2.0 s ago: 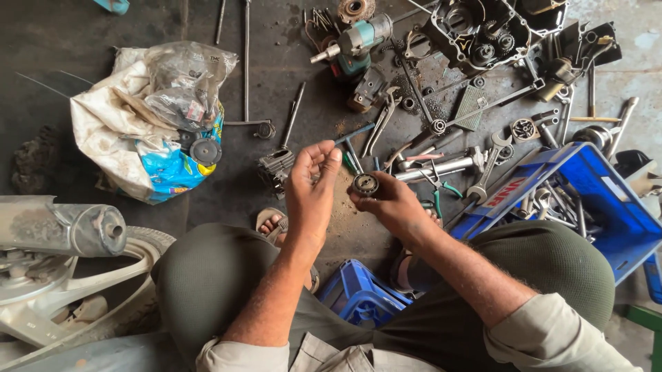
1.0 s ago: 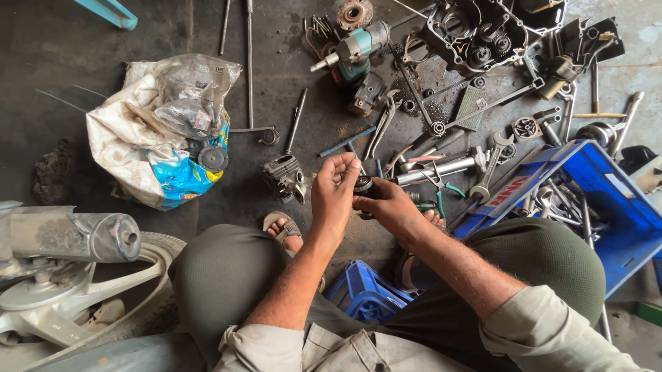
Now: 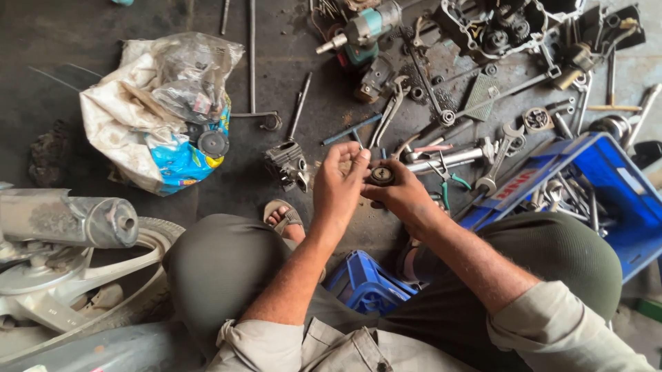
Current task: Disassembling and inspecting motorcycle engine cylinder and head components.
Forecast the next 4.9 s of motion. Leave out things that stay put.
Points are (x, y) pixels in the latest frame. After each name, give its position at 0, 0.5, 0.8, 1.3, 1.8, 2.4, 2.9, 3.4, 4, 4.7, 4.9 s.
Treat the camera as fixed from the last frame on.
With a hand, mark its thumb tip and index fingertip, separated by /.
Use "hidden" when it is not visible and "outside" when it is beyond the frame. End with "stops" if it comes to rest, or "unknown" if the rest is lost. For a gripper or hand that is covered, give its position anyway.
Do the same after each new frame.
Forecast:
small dark gear shaft with bearing: (381, 177) (384, 172) (490, 115) (622, 123) (552, 122) (528, 130) hidden hidden hidden hidden hidden
left hand: (366, 152)/(358, 147) (351, 145)/(349, 140) (354, 146)/(351, 142) (369, 151)/(365, 145) (355, 156)/(346, 151) (352, 165)/(338, 155) (381, 166)/(368, 155) (350, 134)/(343, 131) (293, 112)/(282, 105) (382, 124)/(384, 119) (451, 145)/(452, 144)
right hand: (362, 187)/(368, 170) (372, 162)/(372, 154) (473, 133)/(484, 99) (597, 124)/(618, 108) (547, 125)/(561, 122) (530, 129)/(545, 123) (524, 137)/(532, 133) (536, 148)/(521, 152) (478, 217)/(473, 187) (493, 167)/(481, 147) (464, 151)/(463, 145)

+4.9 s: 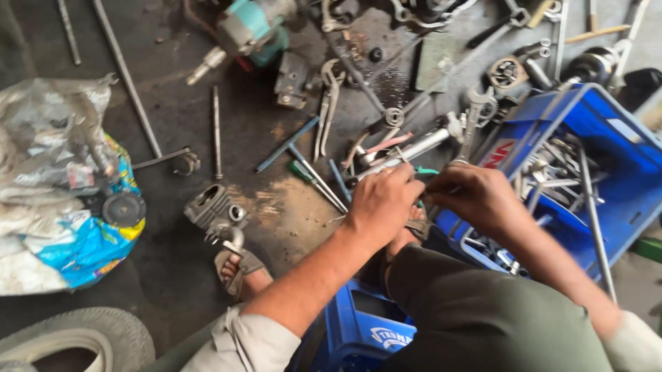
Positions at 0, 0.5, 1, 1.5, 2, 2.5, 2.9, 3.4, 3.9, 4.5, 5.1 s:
finned cylinder head with intake pipe: (216, 212) (216, 212) (216, 212) (216, 212) (216, 212) (216, 212) (216, 212) (227, 222) (232, 223) (246, 239) (248, 237)
left hand: (412, 195)/(413, 193) (399, 195)/(393, 180) (408, 237)/(397, 216) (344, 300)/(332, 249) (178, 215)/(152, 193) (232, 223)/(221, 198) (217, 230)/(211, 200) (263, 270)/(250, 219) (276, 251)/(276, 220) (255, 273)/(276, 243) (295, 270)/(301, 230)
right hand: (429, 201)/(428, 190) (458, 186)/(467, 182) (500, 129)/(511, 129) (521, 123)/(517, 126) (446, 235)/(438, 194) (318, 285)/(322, 234) (327, 271)/(329, 221) (340, 271)/(342, 216) (336, 280)/(333, 224) (328, 277)/(325, 218) (323, 280)/(319, 222)

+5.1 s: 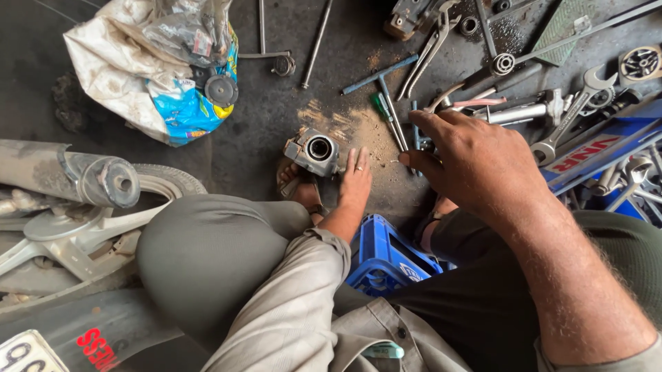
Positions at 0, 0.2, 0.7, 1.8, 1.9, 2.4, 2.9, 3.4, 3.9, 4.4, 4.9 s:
finned cylinder head with intake pipe: (314, 152) (312, 151) (304, 141) (380, 134) (374, 139) (386, 118) (393, 124) (373, 146) (377, 159) (356, 117) (333, 117)
left hand: (345, 196)/(360, 163) (354, 185)/(360, 167) (339, 176)/(338, 173) (349, 158)/(336, 117) (345, 131)/(332, 92) (308, 51)/(294, 10) (313, 52)/(312, 38) (308, 88)/(285, 109) (323, 183)/(327, 164) (316, 157)/(310, 140) (305, 143)/(298, 130)
right hand: (404, 161)/(415, 114) (403, 162)/(413, 115) (402, 163)/(412, 118) (486, 60)/(394, 87) (474, 74)/(390, 92) (487, 88)/(430, 95) (478, 96)/(431, 103) (445, 108)/(427, 117) (431, 106)/(424, 127) (431, 84)/(440, 68) (438, 81)/(458, 59)

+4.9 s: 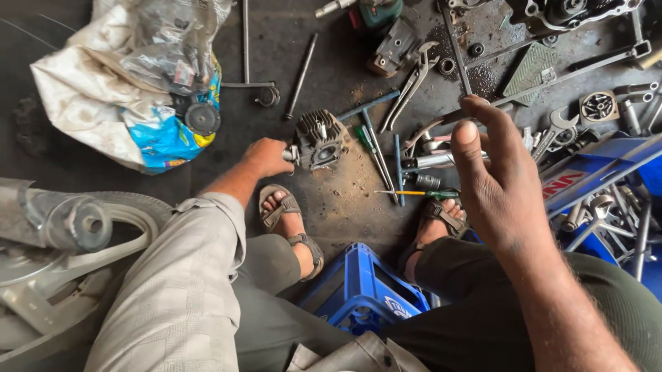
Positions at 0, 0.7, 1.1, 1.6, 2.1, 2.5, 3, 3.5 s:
blue-handled T socket wrench: (398, 169) (398, 169) (398, 169) (398, 169) (398, 169) (398, 169) (401, 147) (410, 153)
left hand: (291, 168)/(283, 154) (281, 167)/(285, 154) (284, 158)/(284, 152) (343, 188)/(346, 153) outside/(307, 344) (305, 202)/(299, 164) (292, 187)/(279, 137) (280, 187)/(269, 141)
right hand: (458, 128)/(469, 100) (440, 131)/(460, 100) (441, 129)/(467, 98) (502, 123)/(525, 94) (485, 100)/(509, 80) (405, 165)/(409, 160) (399, 162)/(418, 155) (402, 163)/(416, 157)

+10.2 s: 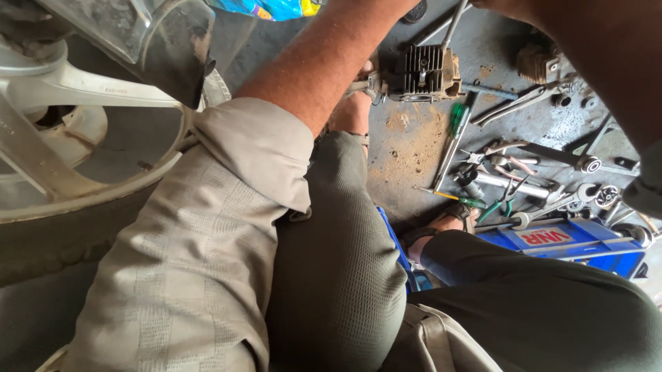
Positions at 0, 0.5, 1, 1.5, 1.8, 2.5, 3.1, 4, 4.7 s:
blue-handled T socket wrench: hidden hidden (520, 16) (439, 154) (413, 198) (403, 169) (399, 232) stops
teal cordless impact wrench: (625, 14) (625, 14) (625, 14) (625, 14) (625, 14) (625, 14) (627, 9) outside outside

